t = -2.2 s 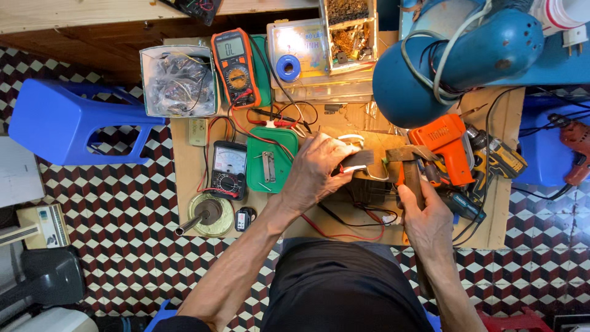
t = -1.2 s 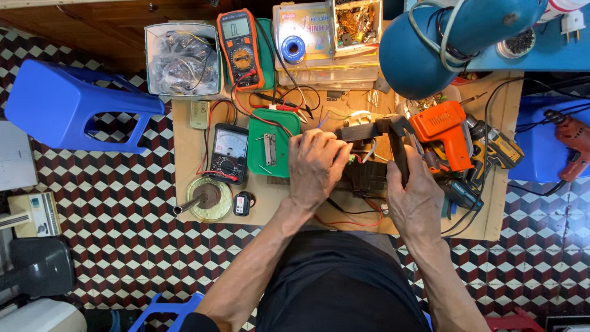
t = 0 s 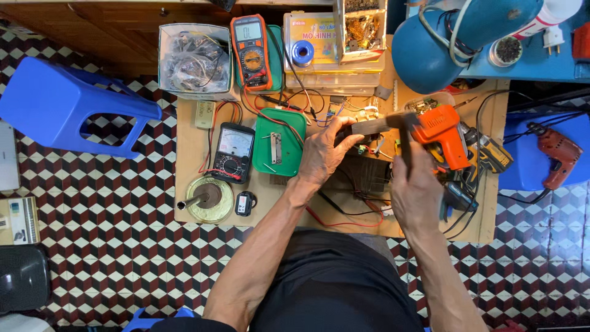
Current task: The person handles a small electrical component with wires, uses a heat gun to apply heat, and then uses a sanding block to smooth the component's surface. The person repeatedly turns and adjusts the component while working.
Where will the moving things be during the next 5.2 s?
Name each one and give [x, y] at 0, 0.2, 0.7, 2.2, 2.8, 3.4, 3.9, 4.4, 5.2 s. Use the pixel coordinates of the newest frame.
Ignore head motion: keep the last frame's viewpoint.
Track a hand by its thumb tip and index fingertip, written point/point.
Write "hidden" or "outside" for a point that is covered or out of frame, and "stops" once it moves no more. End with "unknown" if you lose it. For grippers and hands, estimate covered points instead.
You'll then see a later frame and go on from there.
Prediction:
claw hammer with wooden handle: [407, 147] [415, 141] [401, 141] [397, 138] [382, 143] [372, 152] [399, 142] [404, 143] [407, 147]
left hand: [360, 137]/[350, 120] [360, 136]/[351, 119] [360, 137]/[350, 120] [356, 137]/[350, 120] [354, 136]/[350, 118] [353, 136]/[350, 117] stops
right hand: [402, 155]/[410, 139] [406, 156]/[413, 144] [393, 156]/[403, 149] [386, 155]/[397, 138] [377, 154]/[383, 143] [371, 162]/[378, 147] [391, 157]/[402, 136] [395, 156]/[402, 144] [400, 163]/[408, 148]

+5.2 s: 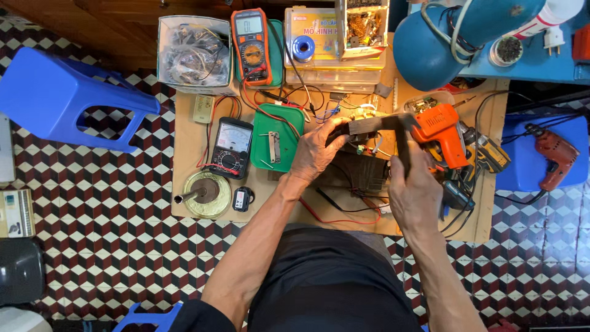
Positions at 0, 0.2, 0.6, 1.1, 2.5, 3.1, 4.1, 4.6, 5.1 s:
claw hammer with wooden handle: [403, 147] [405, 147] [378, 149] [368, 152] [429, 157] [431, 166] [435, 139] [401, 149] [425, 147]
left hand: [345, 138]/[343, 119] [346, 138]/[343, 119] [347, 137]/[343, 119] [346, 137]/[344, 118] [371, 133]/[367, 112] [404, 102]/[399, 101] [360, 137]/[353, 121] stops
right hand: [395, 163]/[404, 148] [398, 157]/[410, 142] [371, 160]/[381, 147] [365, 166]/[374, 148] [419, 164]/[433, 148] [421, 176]/[434, 157] [420, 152]/[440, 129] [395, 159]/[408, 141] [414, 160]/[427, 138]

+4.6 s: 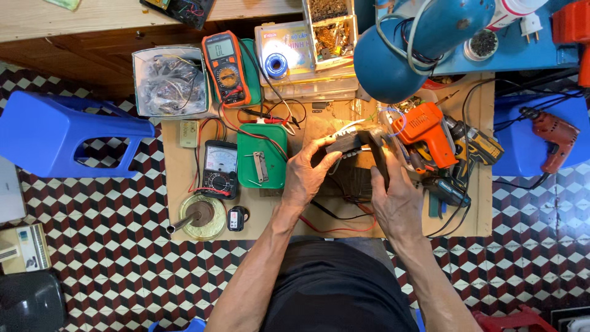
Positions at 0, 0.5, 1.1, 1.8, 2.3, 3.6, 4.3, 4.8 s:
claw hammer with wooden handle: [380, 161] [402, 159] [378, 156] [379, 159] [372, 165] [355, 170] [359, 170] [370, 169]
left hand: [339, 156]/[331, 140] [337, 155]/[329, 139] [339, 156]/[330, 140] [338, 155]/[329, 139] [338, 157]/[326, 137] [325, 160]/[321, 143] stops
right hand: [375, 172]/[386, 152] [393, 173]/[403, 150] [374, 166]/[385, 144] [371, 171]/[385, 148] [368, 178]/[374, 159] [349, 179]/[355, 162] [355, 183]/[362, 168] [365, 177]/[371, 168]

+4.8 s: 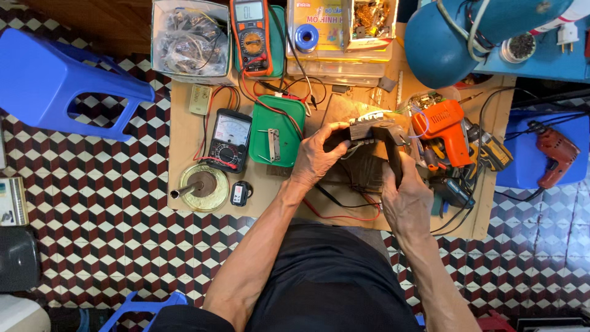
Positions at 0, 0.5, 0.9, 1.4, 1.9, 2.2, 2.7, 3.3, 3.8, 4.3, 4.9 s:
small transformer with wires: [368, 129] [366, 130] [366, 126] [366, 118] [364, 120] [364, 120] [364, 120] [359, 123] [359, 124] [359, 123] [354, 122]
claw hammer with wooden handle: [394, 157] [400, 158] [441, 163] [424, 149] [432, 184] [426, 188] [424, 157] [399, 138] [397, 140] [395, 135] [375, 139]
left hand: [346, 144]/[342, 125] [346, 144]/[343, 125] [361, 135]/[361, 116] [368, 118]/[366, 98] [341, 82]/[348, 92] [336, 85]/[359, 102] [308, 90]/[322, 97] [349, 133]/[342, 116] stops
right hand: [387, 165]/[394, 156] [392, 167]/[403, 158] [428, 168]/[450, 148] [413, 157]/[424, 141] [421, 184]/[416, 198] [412, 190]/[408, 199] [412, 166]/[423, 150] [394, 153]/[409, 126] [390, 154]/[403, 128] [386, 153]/[399, 129] [368, 156]/[376, 136]

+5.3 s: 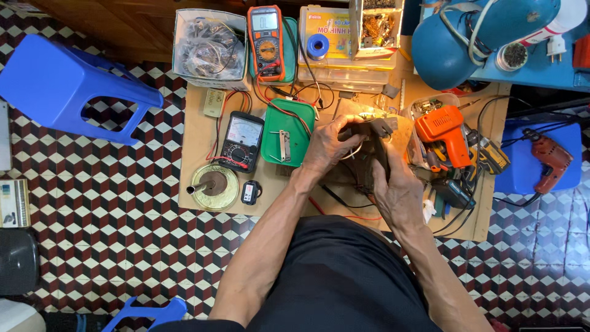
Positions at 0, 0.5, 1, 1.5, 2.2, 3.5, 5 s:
claw hammer with wooden handle: [380, 152] [389, 158] [406, 155] [418, 154] [412, 142] [416, 154] [396, 151]
left hand: [363, 137]/[359, 121] [360, 137]/[358, 119] [359, 137]/[357, 120] [360, 138]/[358, 121] [360, 137]/[357, 121] [360, 129]/[344, 121] [369, 159]/[360, 109]
right hand: [378, 163]/[385, 143] [385, 170]/[392, 152] [400, 163]/[413, 144] [408, 159]/[418, 146] [404, 152]/[418, 132] [406, 160]/[406, 158] [391, 138]/[396, 130]

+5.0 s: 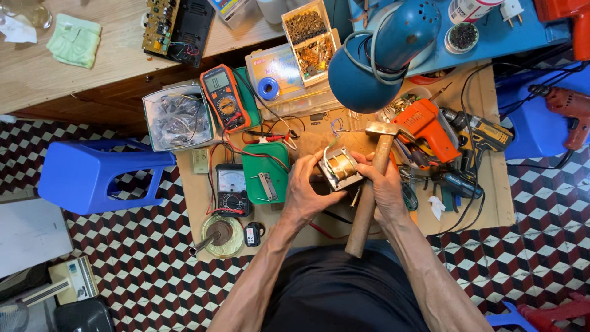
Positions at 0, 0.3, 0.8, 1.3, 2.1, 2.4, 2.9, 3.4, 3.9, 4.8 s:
small transformer with wires: [340, 169] [324, 155] [334, 149] [331, 150] [326, 154] [328, 152] [323, 153] [318, 154] [319, 155] [326, 152]
claw hammer with wooden handle: [374, 175] [361, 168] [401, 187] [412, 204] [417, 200] stops
left hand: [343, 194]/[321, 149] [331, 178]/[312, 132] [344, 165]/[329, 121] [340, 167]/[320, 128] [338, 175]/[313, 135] [340, 175]/[315, 135] [337, 174]/[312, 133] [333, 177]/[308, 137] [333, 179]/[307, 139] [336, 172]/[316, 133]
right hand: [361, 167]/[367, 155] [347, 162]/[353, 153] [385, 190]/[389, 187] [403, 207]/[414, 194] [402, 196]/[408, 182] [341, 154]/[346, 145] [334, 148]/[336, 147] [327, 153]/[331, 149] [327, 157]/[330, 151] [338, 163]/[347, 148]

